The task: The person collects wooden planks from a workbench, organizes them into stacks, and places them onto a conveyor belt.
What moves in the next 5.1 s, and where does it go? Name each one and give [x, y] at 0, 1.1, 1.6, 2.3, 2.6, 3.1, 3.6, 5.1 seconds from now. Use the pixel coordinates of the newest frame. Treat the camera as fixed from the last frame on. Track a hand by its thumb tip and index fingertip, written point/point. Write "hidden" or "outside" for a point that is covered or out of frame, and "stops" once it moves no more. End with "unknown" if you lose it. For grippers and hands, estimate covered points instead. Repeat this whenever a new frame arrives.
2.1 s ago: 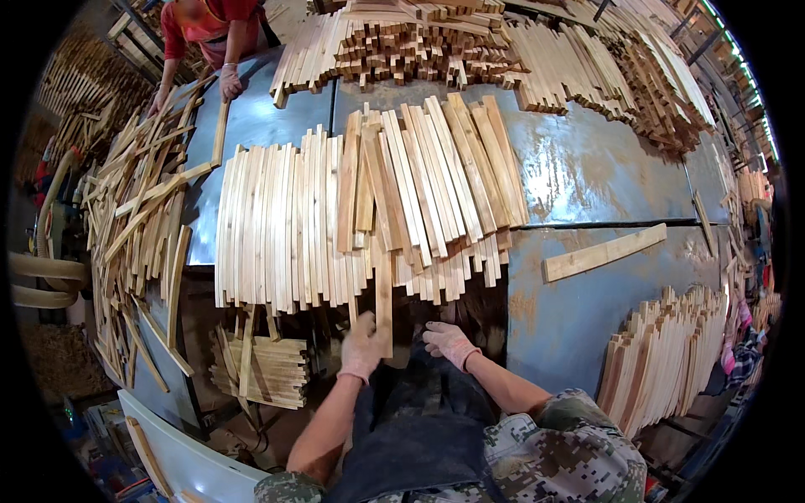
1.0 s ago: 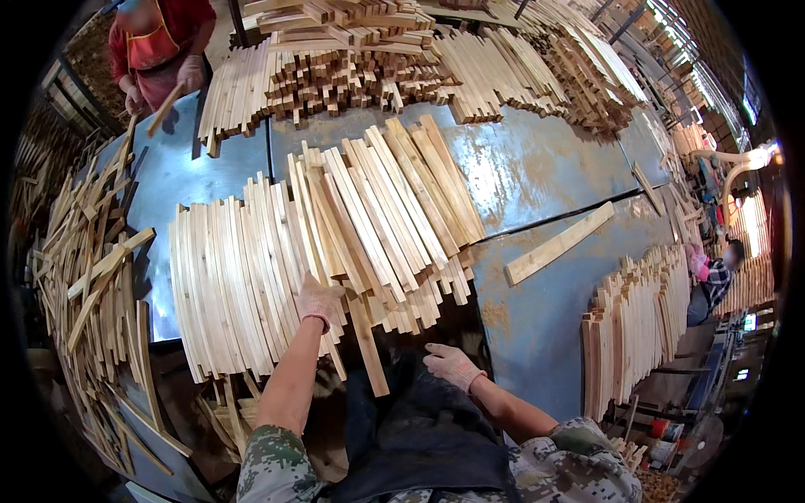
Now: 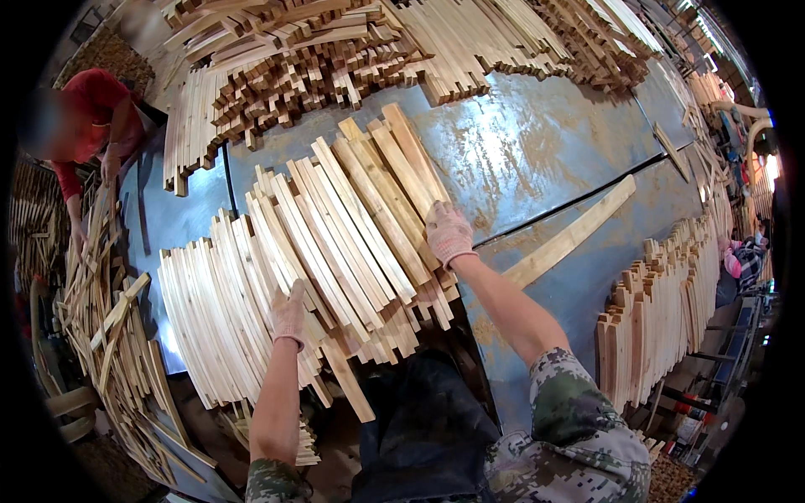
large bundle of wooden planks: [346, 233] [339, 233] [344, 233] [340, 242] [335, 241] [349, 284] [351, 278] [351, 277]
left hand: [302, 282]/[278, 285] [301, 283]/[276, 288] [298, 285]/[279, 288] [303, 284]/[276, 290] [310, 277]/[282, 279] [322, 318]/[285, 304] [325, 309]/[283, 293] [309, 308]/[293, 309]
right hand: [431, 224]/[437, 203] [417, 221]/[420, 211] [409, 228]/[414, 206] [400, 219]/[409, 219] [401, 220]/[404, 218] [423, 271]/[434, 265] [424, 259]/[434, 255] [408, 249]/[425, 255]

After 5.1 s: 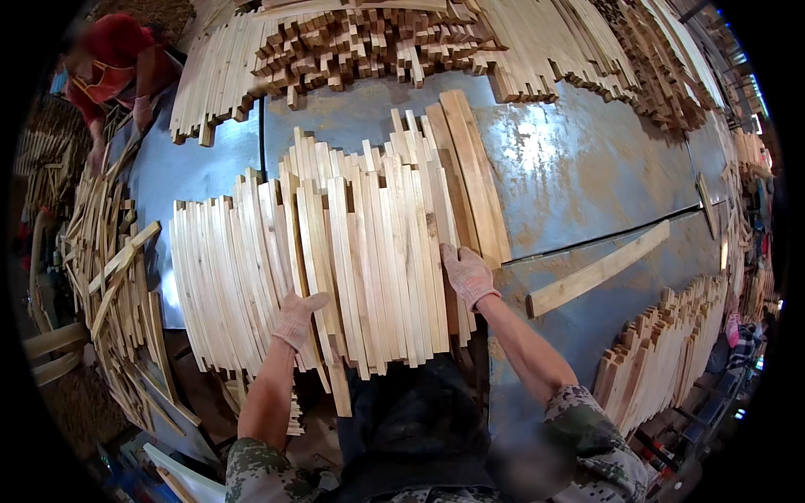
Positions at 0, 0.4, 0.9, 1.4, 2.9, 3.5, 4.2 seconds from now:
large bundle of wooden planks: [380, 267] [380, 266] [384, 268] [383, 268] [385, 268] [263, 373] outside
left hand: [329, 293]/[310, 287] [328, 296]/[321, 291] [337, 299]/[327, 299] [330, 297]/[328, 292] [337, 304]/[341, 303] [255, 441]/[237, 406] outside
right hand: [445, 249]/[458, 256] [450, 245]/[459, 253] [455, 250]/[456, 247] [449, 250]/[454, 244] [457, 254]/[453, 239] [332, 315]/[323, 308] outside/[264, 502]

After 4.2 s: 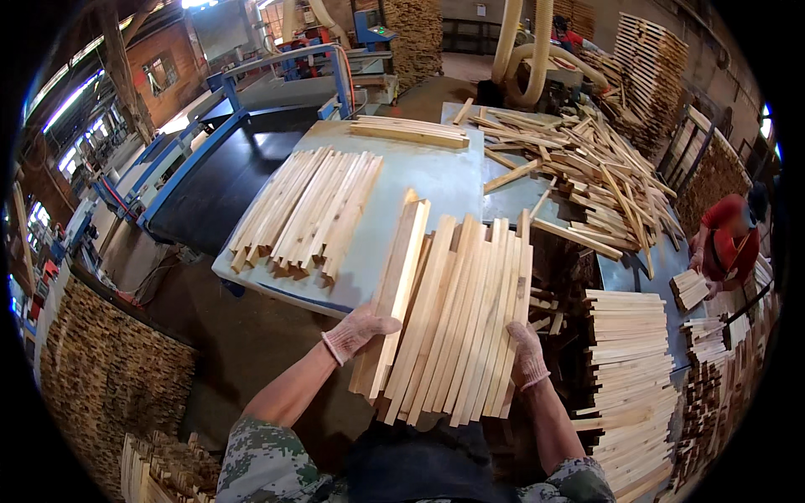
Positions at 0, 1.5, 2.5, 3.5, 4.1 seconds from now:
large bundle of wooden planks: [447, 314] [179, 215] [220, 204] [220, 208] [212, 203]
left hand: [401, 324]/[406, 304] [154, 230]/[163, 233] [194, 205]/[204, 213] [188, 211]/[191, 207] [184, 221]/[188, 207]
right hand: [513, 326]/[504, 314] [201, 200]/[209, 203] [237, 200]/[255, 207] [231, 193]/[245, 206] [233, 194]/[247, 206]

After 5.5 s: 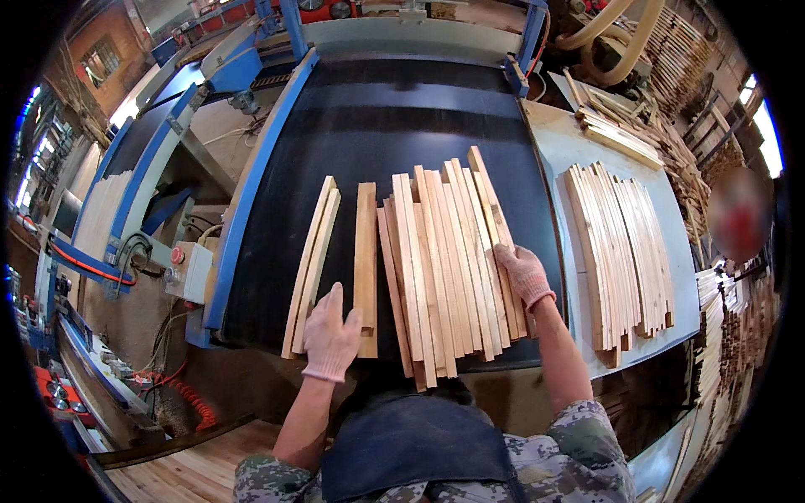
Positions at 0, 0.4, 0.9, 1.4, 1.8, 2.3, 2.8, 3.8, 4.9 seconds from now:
large bundle of wooden planks: [443, 267] [441, 266] [444, 269] [443, 268] [441, 263] [331, 249] [306, 242] [388, 252] [375, 256]
pair of narrow wooden planks: [312, 264] [312, 264] [312, 264] [312, 264] [326, 258] [267, 231] [250, 222] hidden hidden
left hand: [352, 313]/[334, 290] [386, 310]/[363, 294] [384, 301]/[368, 296] [373, 300]/[351, 270] [335, 274]/[321, 265] [291, 247]/[274, 244] [276, 235]/[264, 234] [419, 275]/[401, 267] [392, 281]/[383, 241]
right hand: [499, 246]/[500, 255] [491, 247]/[505, 257] [511, 257]/[512, 253] [514, 257]/[511, 255] [495, 243]/[504, 254] [377, 243]/[404, 253] [347, 246]/[379, 239] [479, 260]/[496, 261] [604, 339]/[629, 337]

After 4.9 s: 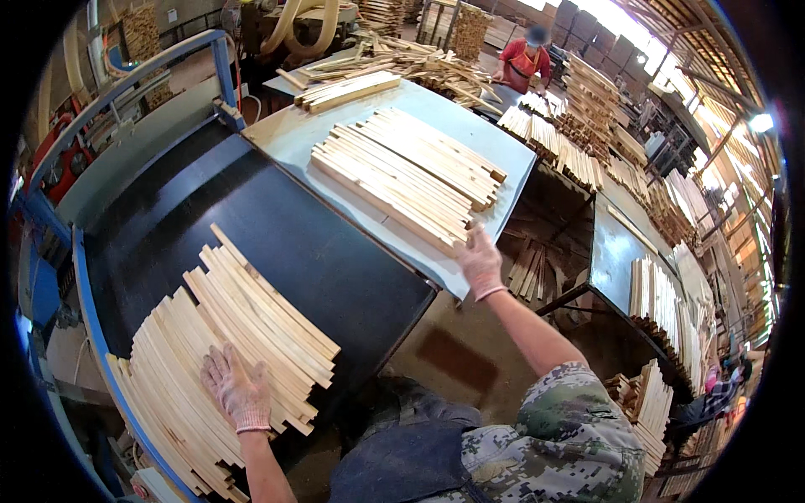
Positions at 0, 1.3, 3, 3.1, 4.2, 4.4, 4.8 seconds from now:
large bundle of wooden planks: [226, 365] [241, 331] [224, 353] [224, 350] [134, 217] stops
bundle of pale wooden planks: [396, 186] [396, 186] [310, 270] [310, 270] [218, 157] stops
left hand: [259, 367]/[225, 345] [409, 264]/[386, 241] [327, 367]/[298, 355] [319, 374]/[292, 362] outside outside outside
right hand: [453, 244]/[473, 221] [482, 197]/[499, 191] [347, 228]/[356, 228] [348, 227]/[356, 227] [351, 218]/[351, 217] [349, 219]/[348, 218] [358, 217]/[354, 214]

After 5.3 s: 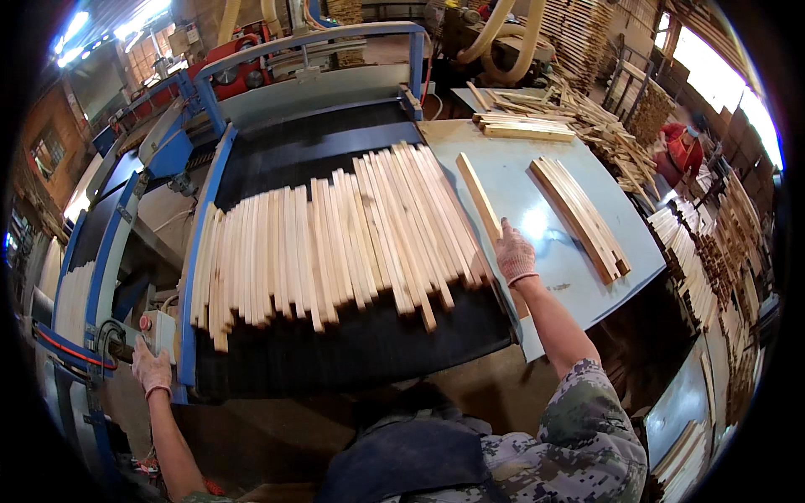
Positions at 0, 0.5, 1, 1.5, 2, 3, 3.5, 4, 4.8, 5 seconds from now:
small bundle of wooden planks: [581, 216] [581, 216] [581, 216] [581, 216] [570, 219] [506, 230] [511, 233] [585, 259] hidden hidden
single narrow wooden plank: [491, 226] [500, 227] [521, 232] [517, 229] [519, 238] [479, 233] [483, 227] hidden hidden hidden
left hand: [161, 355]/[137, 336] [233, 361]/[235, 344] [399, 393]/[405, 378] [487, 318]/[482, 304] [503, 279]/[487, 253] [500, 260]/[474, 245] [488, 240]/[476, 236] [594, 368]/[590, 369] [577, 376]/[573, 378] [621, 371]/[618, 372]
right hand: [499, 241]/[505, 221] [522, 277]/[533, 260] [548, 301]/[555, 292] [545, 297]/[549, 288] [591, 214]/[599, 214] [516, 233]/[528, 233] [572, 314]/[578, 305] [517, 472]/[508, 476] [544, 484]/[533, 489] [574, 485]/[571, 486]

